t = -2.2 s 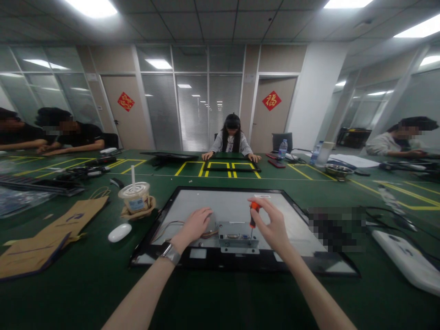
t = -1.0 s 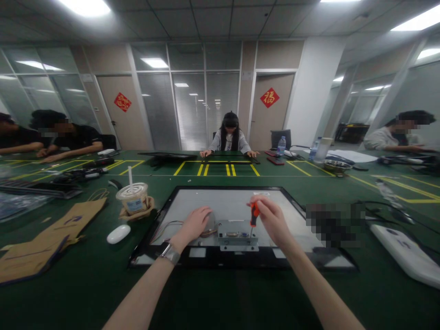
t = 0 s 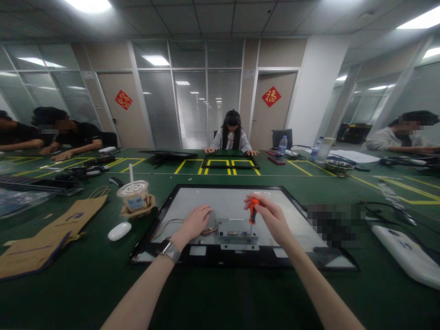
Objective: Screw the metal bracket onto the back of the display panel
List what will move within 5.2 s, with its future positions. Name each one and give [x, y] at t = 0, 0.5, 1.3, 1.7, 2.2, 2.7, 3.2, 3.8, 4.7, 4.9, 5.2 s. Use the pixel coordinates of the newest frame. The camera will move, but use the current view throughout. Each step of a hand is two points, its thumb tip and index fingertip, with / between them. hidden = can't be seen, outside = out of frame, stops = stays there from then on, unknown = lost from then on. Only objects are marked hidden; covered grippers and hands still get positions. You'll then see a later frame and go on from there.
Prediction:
right hand: [254, 204]/[248, 198] [262, 200]/[252, 201] [259, 201]/[251, 199] [251, 207]/[255, 203] [259, 201]/[255, 205] [259, 200]/[255, 205] [257, 200]/[252, 201] [259, 200]/[253, 202] [258, 201]/[252, 199] [263, 199]/[255, 199] [261, 200]/[253, 197]

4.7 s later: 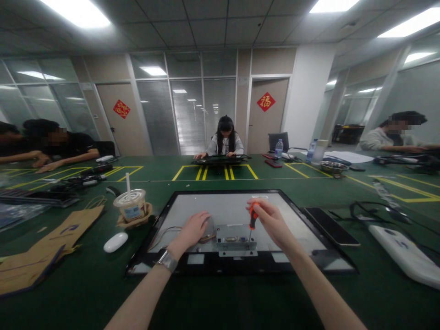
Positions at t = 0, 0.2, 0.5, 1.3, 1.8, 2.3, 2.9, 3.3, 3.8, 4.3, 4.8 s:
right hand: [253, 205]/[248, 203] [258, 203]/[251, 203] [256, 204]/[249, 202] [259, 201]/[252, 203] [255, 204]/[246, 204] [254, 211]/[248, 198] [250, 209]/[247, 203] [249, 214]/[247, 201] [246, 213]/[246, 206] [247, 211]/[244, 206] [251, 209]/[242, 203]

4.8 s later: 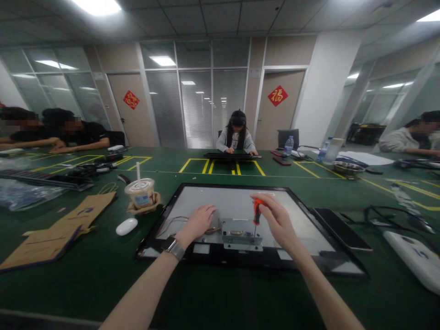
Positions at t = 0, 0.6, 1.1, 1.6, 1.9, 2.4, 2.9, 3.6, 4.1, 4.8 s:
orange and black screwdriver: [256, 216] [257, 217] [259, 212] [245, 219] [241, 221] [241, 219] [243, 221] stops
right hand: [260, 205]/[251, 198] [254, 208]/[252, 197] [260, 204]/[262, 193] [247, 213]/[250, 201] [244, 217]/[243, 204] [251, 208]/[245, 204] [254, 206]/[246, 206] [253, 207]/[244, 202] [254, 207]/[245, 205] [250, 212]/[246, 211]

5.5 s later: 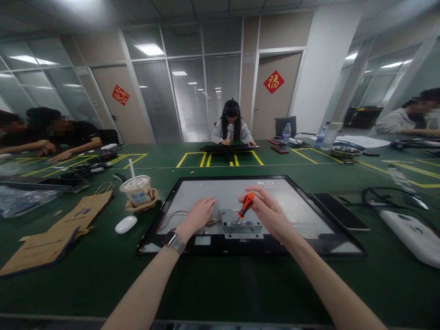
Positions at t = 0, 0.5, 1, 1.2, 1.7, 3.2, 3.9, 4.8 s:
right hand: [254, 197]/[246, 191] [251, 201]/[242, 190] [251, 199]/[243, 194] [250, 203]/[244, 202] [250, 202]/[244, 201] [250, 203]/[240, 192] stops

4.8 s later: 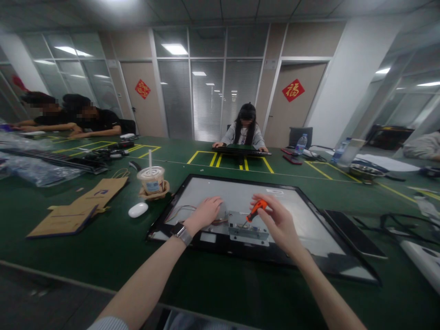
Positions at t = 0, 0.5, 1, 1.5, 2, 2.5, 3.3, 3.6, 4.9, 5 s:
orange and black screwdriver: [252, 214] [250, 214] [252, 218] [252, 213] [251, 215] [251, 213] [269, 211] [269, 211] [273, 214] [274, 213]
right hand: [259, 210]/[254, 198] [255, 212]/[250, 195] [260, 215]/[251, 209] [257, 212]/[254, 199] [259, 214]/[251, 203] [255, 212]/[251, 196] [265, 204]/[265, 192] [266, 204]/[265, 192] [281, 193]/[276, 203] [281, 194]/[277, 203]

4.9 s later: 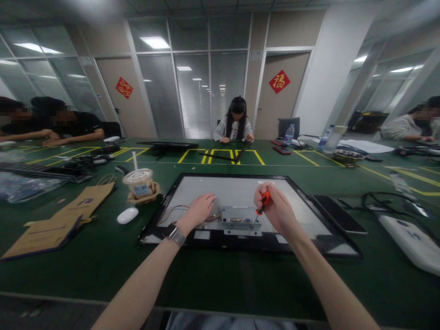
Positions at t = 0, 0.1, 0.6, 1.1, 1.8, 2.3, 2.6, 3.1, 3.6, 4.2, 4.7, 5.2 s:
right hand: [269, 184]/[264, 194] [269, 184]/[265, 194] [264, 185]/[258, 192] [259, 189]/[250, 193] [266, 185]/[260, 183] [257, 191]/[251, 192] [263, 188]/[260, 190] [264, 186]/[260, 188] [261, 190]/[257, 189] [260, 190]/[256, 184] [261, 190]/[254, 185] [258, 192]/[255, 185]

